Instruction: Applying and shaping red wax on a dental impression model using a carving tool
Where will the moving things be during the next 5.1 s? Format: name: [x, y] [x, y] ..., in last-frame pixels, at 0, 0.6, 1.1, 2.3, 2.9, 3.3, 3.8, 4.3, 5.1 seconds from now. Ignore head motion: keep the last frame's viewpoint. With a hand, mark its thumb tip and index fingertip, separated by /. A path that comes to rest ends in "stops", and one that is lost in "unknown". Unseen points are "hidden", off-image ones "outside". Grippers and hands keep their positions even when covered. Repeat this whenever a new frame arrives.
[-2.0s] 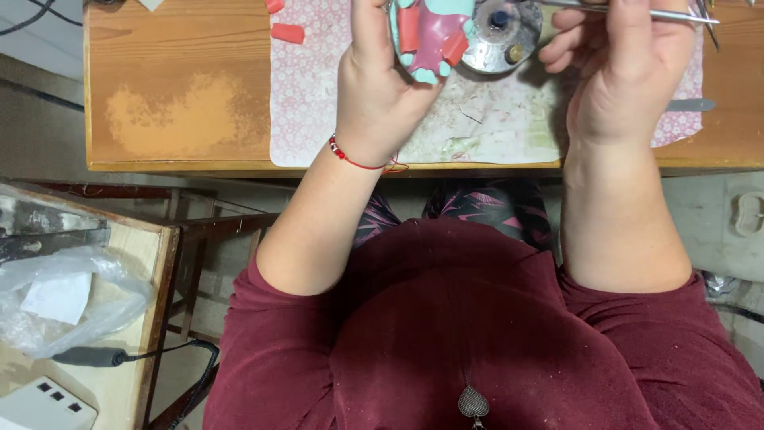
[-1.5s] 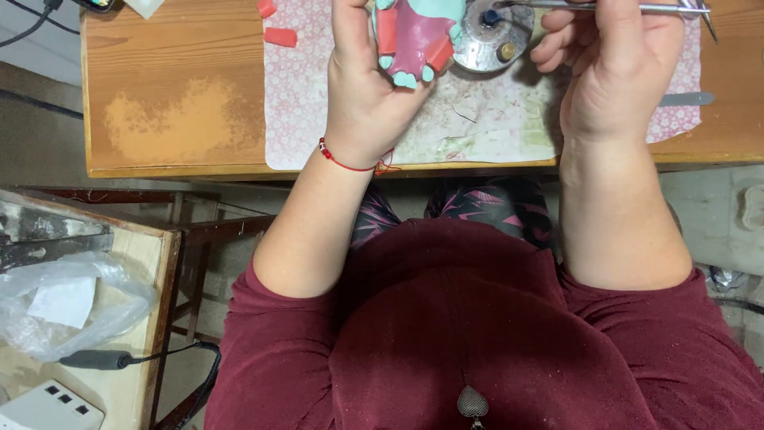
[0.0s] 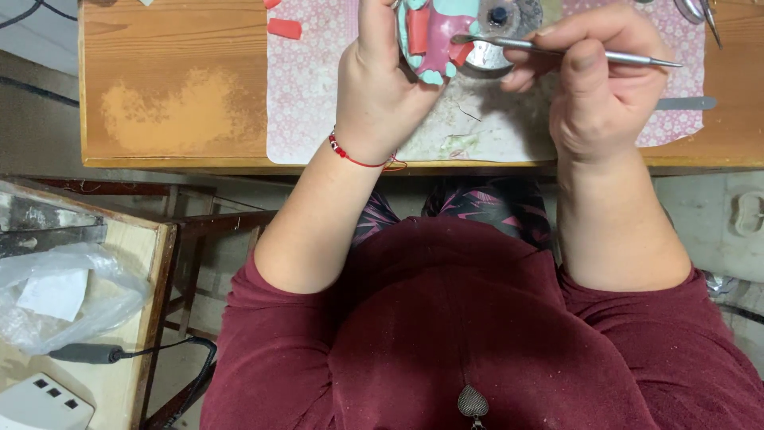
teal dental model with pink base plate: [437, 36] [436, 38] [438, 37] [436, 37] [436, 36] [435, 36] [434, 33] [430, 28] [414, 24]
metal wax carving tool: [566, 51] [568, 50] [551, 71] [551, 76] [527, 106] [540, 96] [548, 80] outside [670, 6]
red wax piece: [462, 53] [461, 50] [462, 46] [459, 47] [459, 43] [457, 45] [458, 45] [454, 46] [439, 40]
left hand: [441, 55]/outside [450, 55]/[405, 5] [438, 60]/[406, 2] [439, 59]/outside [438, 57]/[407, 13] [435, 57]/[404, 2] [444, 58]/[402, 1] [439, 62]/outside [460, 67]/outside
right hand: [580, 44]/[548, 37] [582, 42]/[553, 40] [558, 75]/[533, 61] [552, 82]/[528, 66] [519, 106]/[504, 95] [537, 99]/[513, 82] [549, 79]/[517, 61] outside/[594, 2] outside

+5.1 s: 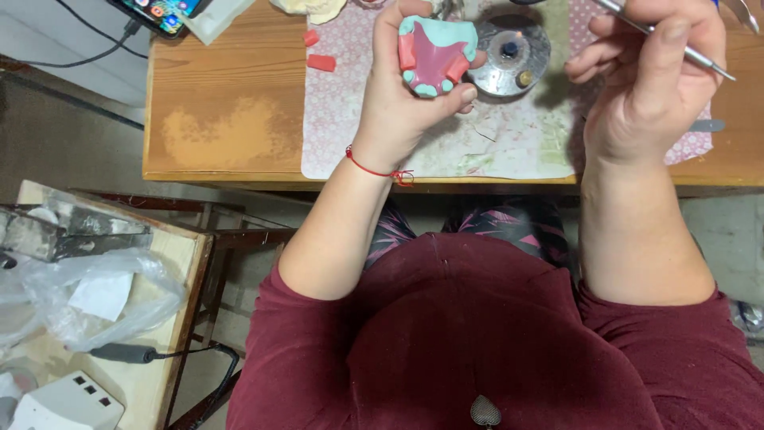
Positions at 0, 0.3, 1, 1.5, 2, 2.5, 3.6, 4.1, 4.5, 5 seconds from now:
teal dental model with pink base plate: [436, 55] [421, 53] [398, 59] [410, 77] [415, 57] [423, 47] [428, 52] [430, 57] [434, 58] [438, 57]
metal wax carving tool: [663, 37] [654, 31] [607, 35] [615, 35] stops
red wax piece: [457, 68] [448, 51] [417, 39] [415, 47] [429, 84] [448, 62] [450, 68] [452, 71] [456, 72] [459, 74]
left hand: [476, 91]/[428, 20] [450, 107]/[398, 8] [432, 109]/[373, 23] [443, 112]/[382, 50] [440, 99]/[386, 19] [457, 73]/[389, 4] [452, 75]/[397, 19] [450, 81]/[401, 23] [455, 83]/[405, 27] [464, 79]/[415, 27]
right hand: [677, 22]/[641, 16] [675, 19]/[639, 13] [622, 7]/[587, 26] [631, 5]/[592, 26] [629, 9]/[591, 26] [622, 11]/[591, 23] [620, 15]/[591, 27] [623, 13]/[589, 33] [623, 13]/[588, 36] [627, 13]/[591, 31]

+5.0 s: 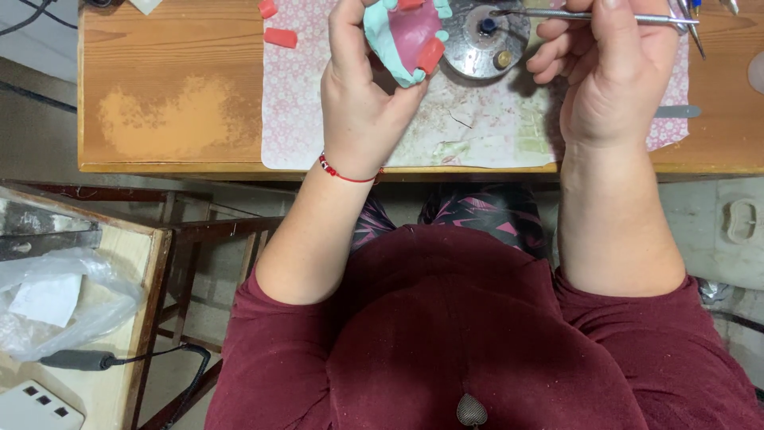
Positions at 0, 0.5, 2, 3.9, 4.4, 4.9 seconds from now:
teal dental model with pink base plate: [405, 36] [407, 36] [420, 45] [389, 54] [386, 48] [396, 64]
metal wax carving tool: [594, 17] [594, 17] [542, 59] [647, 59] [576, 61] hidden
red wax piece: [430, 55] [431, 55] [444, 61] [497, 127] stops
left hand: [434, 61]/outside [434, 64]/outside [437, 68]/[386, 9] [425, 58]/[368, 19] [429, 57]/[360, 5] [434, 54]/[399, 56]
right hand: outside/[570, 10] outside/[569, 12] [557, 45]/[526, 45] [621, 108]/[615, 44] [596, 58]/[577, 56] [547, 92]/[546, 97]

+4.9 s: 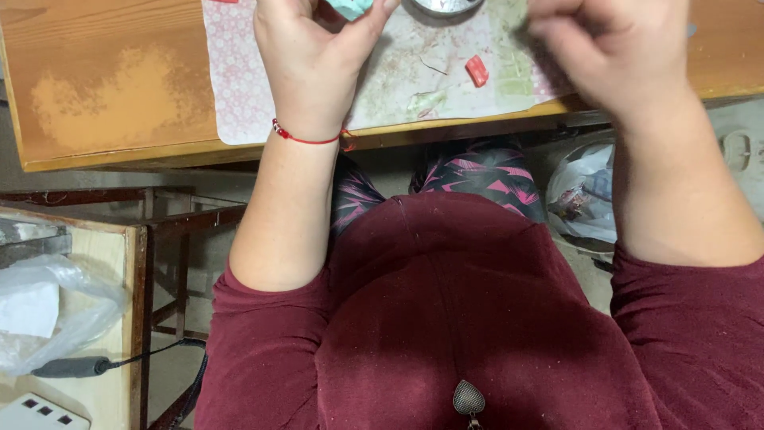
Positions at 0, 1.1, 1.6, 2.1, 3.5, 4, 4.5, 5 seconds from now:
teal dental model with pink base plate: [350, 7] [394, 5] [399, 11] [399, 10] [399, 6] outside outside outside
red wax piece: [476, 70] [449, 26] [423, 39] [427, 38] [416, 41] outside outside outside
left hand: outside [425, 44]/outside [440, 72]/outside [443, 72]/outside [431, 51]/outside outside outside [376, 19]/outside
right hand: [526, 26]/[525, 32] [443, 24]/[444, 13] [418, 42]/[407, 25] [415, 38]/[416, 25] [430, 25]/[424, 3] outside outside outside

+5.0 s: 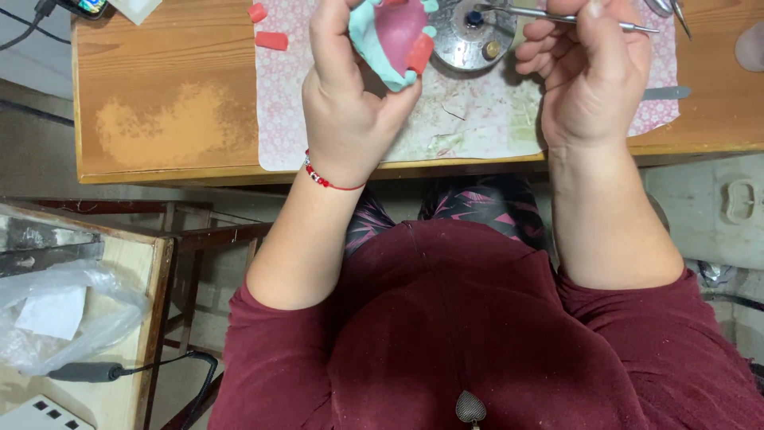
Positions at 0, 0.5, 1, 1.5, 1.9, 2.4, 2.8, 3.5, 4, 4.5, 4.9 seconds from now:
teal dental model with pink base plate: [392, 39] [401, 7] [410, 7] [422, 19] [422, 21] [417, 21] [408, 17] [400, 12] stops
metal wax carving tool: [566, 18] outside outside [533, 10] [530, 25] [527, 40] outside outside [569, 8] stops
red wax piece: [419, 53] [427, 20] [430, 27] [438, 36] [439, 34] [438, 34] [431, 30] [425, 26] stops
left hand: [410, 69]/outside [414, 44]/outside [422, 32]/outside [423, 52]/outside [423, 56]/outside [427, 57]/outside [424, 49]/outside [415, 48]/outside stops
right hand: [590, 6]/[553, 9] outside outside [558, 0]/[545, 2] [552, 20]/[534, 23] [554, 36]/[536, 36] outside outside outside/[547, 1] stops

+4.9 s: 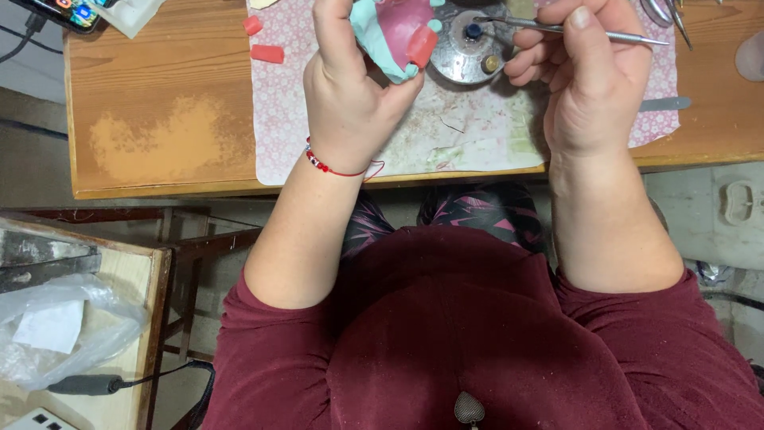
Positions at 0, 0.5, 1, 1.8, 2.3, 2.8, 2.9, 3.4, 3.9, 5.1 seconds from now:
teal dental model with pink base plate: [395, 33] [397, 35] [408, 39] [417, 42] [416, 42] stops
metal wax carving tool: [571, 30] [570, 32] [564, 44] [529, 67] [521, 79] [527, 67] [530, 65] [525, 65] [523, 71] [521, 76]
red wax piece: [421, 47] [422, 47] [431, 52] [438, 60] [438, 55] stops
left hand: [414, 62]/outside [415, 67]/[362, 0] [421, 68]/outside [426, 71]/outside [425, 76]/outside [429, 74]/outside stops
right hand: [575, 13]/[548, 15] [574, 13]/[550, 14] [574, 32]/[549, 27] [535, 60]/[513, 53] [525, 78]/[502, 64] [532, 65]/[512, 53] [535, 61]/[517, 49] [527, 68]/[510, 52] [528, 74]/[510, 58] [521, 84]/[503, 63]

